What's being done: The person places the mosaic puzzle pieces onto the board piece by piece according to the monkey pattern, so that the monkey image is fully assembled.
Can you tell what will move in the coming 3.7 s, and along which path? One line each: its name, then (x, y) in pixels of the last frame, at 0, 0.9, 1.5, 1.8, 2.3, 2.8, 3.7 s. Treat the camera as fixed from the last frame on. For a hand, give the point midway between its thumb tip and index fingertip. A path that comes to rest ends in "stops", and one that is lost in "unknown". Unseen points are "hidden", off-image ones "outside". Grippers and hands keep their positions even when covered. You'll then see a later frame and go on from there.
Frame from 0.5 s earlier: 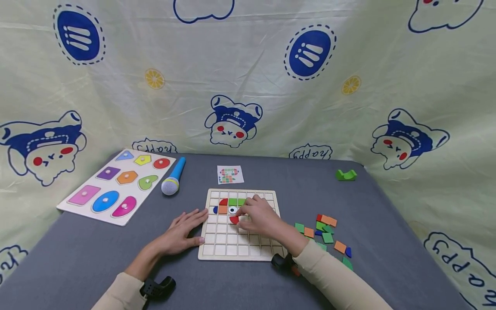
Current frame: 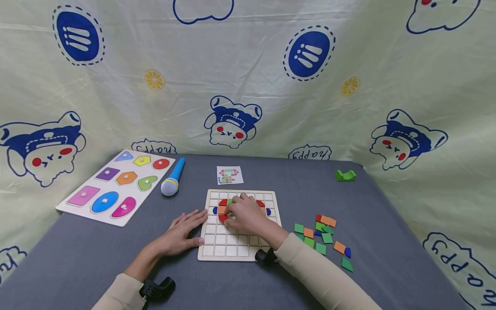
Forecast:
right hand: (235, 218) (234, 218) (240, 215) (259, 215) (301, 220) (318, 239) (314, 240)

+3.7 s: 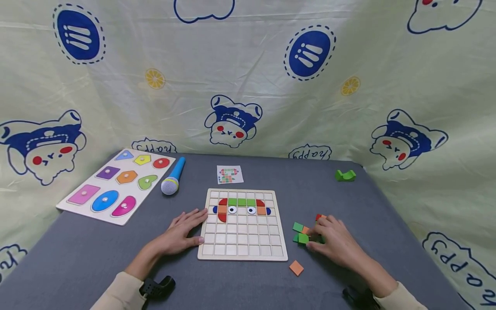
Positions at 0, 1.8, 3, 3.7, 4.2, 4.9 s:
light green square tile: (303, 239) (232, 217) stops
right hand: (314, 240) (245, 218) (249, 216) (290, 217) (300, 222) (308, 228)

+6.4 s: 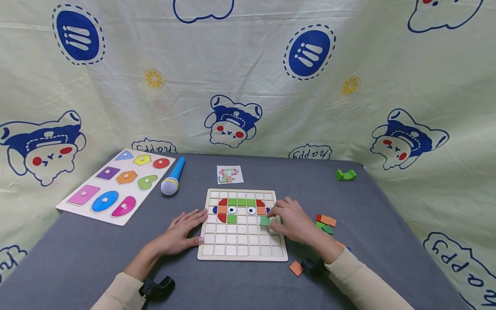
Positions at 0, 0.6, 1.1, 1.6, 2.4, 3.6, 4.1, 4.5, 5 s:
green square tile: (265, 221) (253, 220) stops
red quarter-circle tile: (319, 218) (319, 218) (319, 218) (319, 218) (319, 218) (319, 218) (319, 217) (317, 216) (295, 217)
right hand: (277, 221) (265, 219) (264, 219) (265, 218) (311, 210) (330, 215) (326, 217) (323, 216) (302, 217)

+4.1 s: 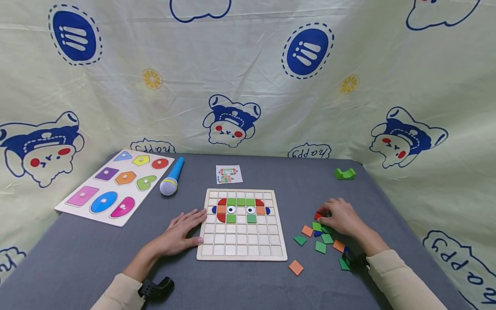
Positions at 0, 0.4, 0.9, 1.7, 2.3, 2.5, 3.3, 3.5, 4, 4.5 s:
red quarter-circle tile: (318, 216) (316, 216) (294, 217) (263, 218) stops
right hand: (325, 216) (323, 215) (301, 217) (270, 217) (268, 217) (268, 218) (294, 220) (303, 229) (309, 241) (308, 241)

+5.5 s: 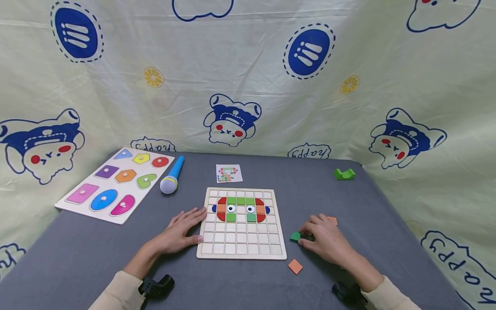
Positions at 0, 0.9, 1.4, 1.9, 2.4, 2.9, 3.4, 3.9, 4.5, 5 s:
green trapezoid tile: (295, 237) (233, 227) (222, 227) stops
orange square tile: (307, 230) (307, 230) (307, 230) (307, 230) (307, 230) (307, 230) (307, 230) (308, 230) (309, 230) (293, 228)
right hand: (306, 236) (246, 225) (236, 224) (233, 226) (238, 222) (273, 218) (303, 224) (315, 228) (317, 230) (301, 228)

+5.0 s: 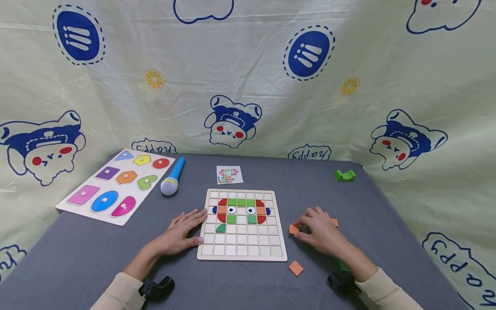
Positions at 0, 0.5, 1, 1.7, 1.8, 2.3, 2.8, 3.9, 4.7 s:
orange square tile: (294, 229) (264, 228) (239, 228) (231, 227) stops
right hand: (302, 229) (273, 228) (249, 226) (242, 226) (242, 226) (242, 226) (263, 224) (302, 267) (300, 266)

